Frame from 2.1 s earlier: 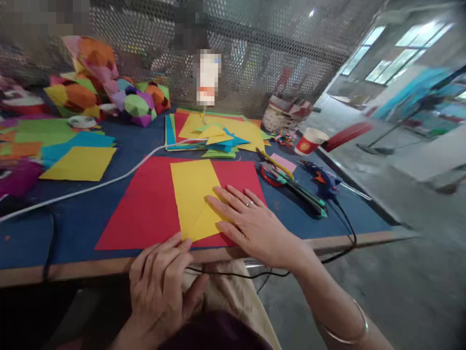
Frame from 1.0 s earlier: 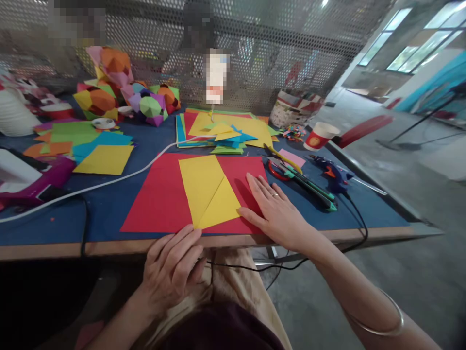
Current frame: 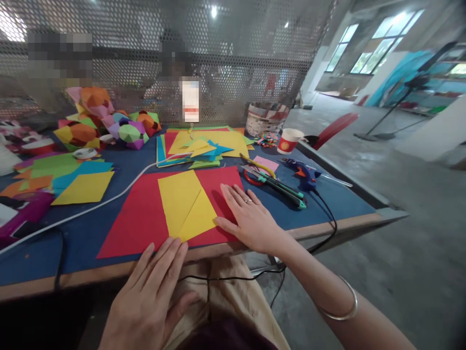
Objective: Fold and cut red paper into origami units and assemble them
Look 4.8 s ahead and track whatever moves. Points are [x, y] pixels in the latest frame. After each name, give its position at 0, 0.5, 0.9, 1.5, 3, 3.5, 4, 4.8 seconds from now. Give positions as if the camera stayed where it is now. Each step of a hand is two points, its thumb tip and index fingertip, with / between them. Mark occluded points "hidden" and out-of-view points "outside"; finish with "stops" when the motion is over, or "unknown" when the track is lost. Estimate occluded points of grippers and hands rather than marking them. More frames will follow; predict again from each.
black and green utility knife: [277, 186] [277, 186] [271, 186] [252, 215] [243, 250] [232, 250] [225, 253] [205, 259]
left hand: [192, 285]/[188, 249] [182, 277]/[185, 243] [205, 213]/[192, 190] [206, 210]/[197, 188] unknown
right hand: [214, 219]/[220, 187] [276, 185]/[272, 170] [272, 192]/[267, 174] [258, 221]/[242, 205] [255, 256]/[244, 240] [246, 261]/[233, 241] [238, 265]/[226, 243] [217, 273]/[207, 249]

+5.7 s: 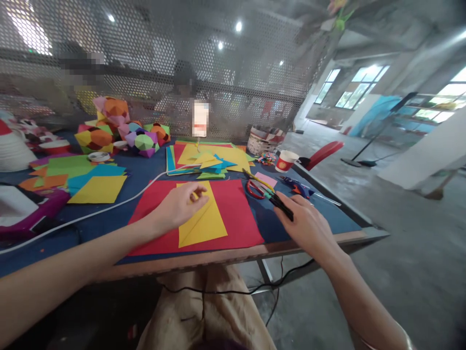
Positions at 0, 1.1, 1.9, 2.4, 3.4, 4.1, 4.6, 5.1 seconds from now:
yellow paper sheet: [200, 216] [200, 216] [200, 216] [198, 220] [189, 221] stops
yellow triangular paper offcut: [205, 221] [204, 158] [210, 163] stops
left hand: [211, 196]/[207, 192] [214, 148]/[209, 145] [198, 272]/[189, 213] [186, 273]/[173, 221] [190, 243]/[193, 242] [193, 227]/[185, 239] unknown
right hand: [277, 206]/[276, 193] [247, 211]/[242, 198] [235, 220]/[228, 206] [196, 259]/[196, 223] [227, 233]/[225, 233] [222, 221]/[230, 232] [223, 225]/[234, 235] [224, 225]/[232, 234]

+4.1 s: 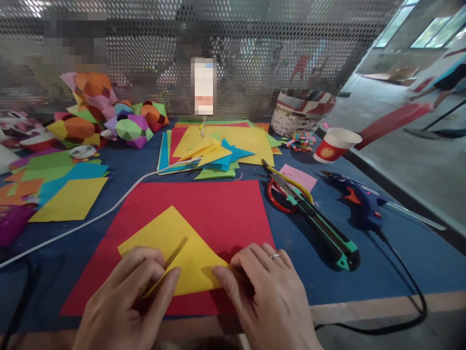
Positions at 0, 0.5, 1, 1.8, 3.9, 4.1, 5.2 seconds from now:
yellow paper sheet: [175, 251] [174, 251] [174, 251] [174, 258] [176, 250] [176, 251] [162, 254]
right hand: [218, 267]/[233, 279] [223, 264]/[239, 282] [224, 263]/[236, 279] [244, 285]/[247, 292] [246, 270]/[250, 279] [246, 269]/[249, 276] outside/[196, 274]

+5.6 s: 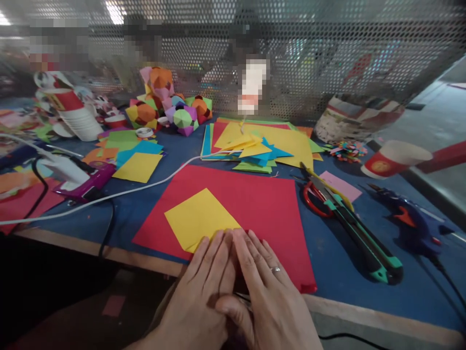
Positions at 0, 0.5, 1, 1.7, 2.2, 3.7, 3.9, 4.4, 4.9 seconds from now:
yellow paper sheet: [202, 220] [200, 225] [199, 224] [206, 226] [206, 228] [217, 255] [217, 251] [212, 228] [209, 224]
left hand: [233, 284]/[239, 246] [208, 312]/[195, 251] [204, 311]/[202, 261] [191, 296]/[192, 271] [188, 285]/[190, 266] [196, 278]/[192, 256] [192, 263]/[195, 255] [190, 251]/[188, 254] [190, 243]/[183, 251]
right hand: [215, 297]/[233, 235] [212, 293]/[231, 241] [220, 283]/[230, 240] [194, 302]/[210, 248] [248, 303]/[270, 259] [248, 286]/[242, 235] [247, 277]/[245, 226] [245, 241]/[247, 208] [238, 228]/[245, 200]

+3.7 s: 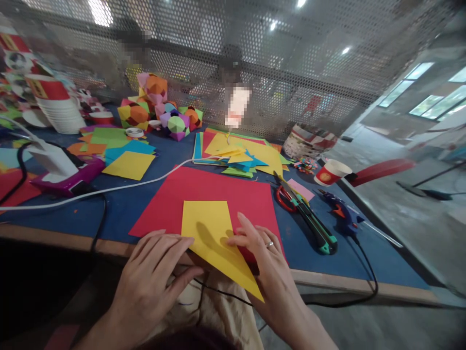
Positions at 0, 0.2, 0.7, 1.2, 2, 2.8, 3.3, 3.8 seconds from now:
yellow paper sheet: [215, 239] [215, 236] [208, 219] [205, 217] [205, 217] [207, 214] [207, 214] [207, 218]
left hand: [195, 262]/[193, 242] [192, 248]/[195, 241] [190, 237]/[188, 241] [189, 233]/[182, 240] [214, 269]/[215, 236] unknown
right hand: [239, 263]/[238, 218] [238, 256]/[239, 212] [235, 229]/[237, 202] [229, 219]/[235, 197] [229, 222]/[231, 197] [232, 224]/[235, 194] [219, 221]/[237, 194] [236, 224]/[235, 196]

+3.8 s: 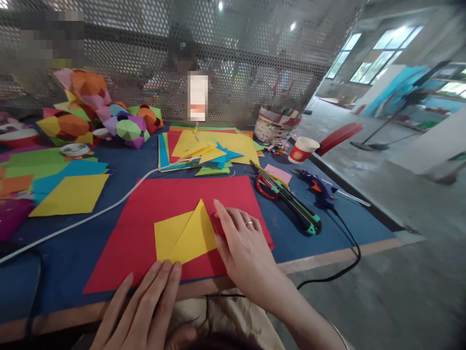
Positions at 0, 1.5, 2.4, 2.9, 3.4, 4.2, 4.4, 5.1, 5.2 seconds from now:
yellow paper sheet: [186, 236] [182, 238] [192, 241] [198, 245] [214, 230] [217, 236] stops
black and green utility knife: [290, 202] [290, 202] [280, 192] [272, 217] [271, 254] [272, 276] [270, 277] [262, 284] [260, 282]
left hand: [190, 318]/[178, 266] [188, 316]/[184, 277] [191, 256]/[174, 222] [210, 235]/[201, 211] [231, 221]/[216, 203] [227, 241]/[242, 227] unknown
right hand: [220, 233]/[213, 202] [211, 239]/[204, 206] [291, 205]/[295, 187] [289, 232]/[278, 208] [300, 272]/[277, 247] [306, 307]/[278, 271] [293, 309]/[275, 275] [281, 314]/[264, 278] [280, 314]/[266, 279]

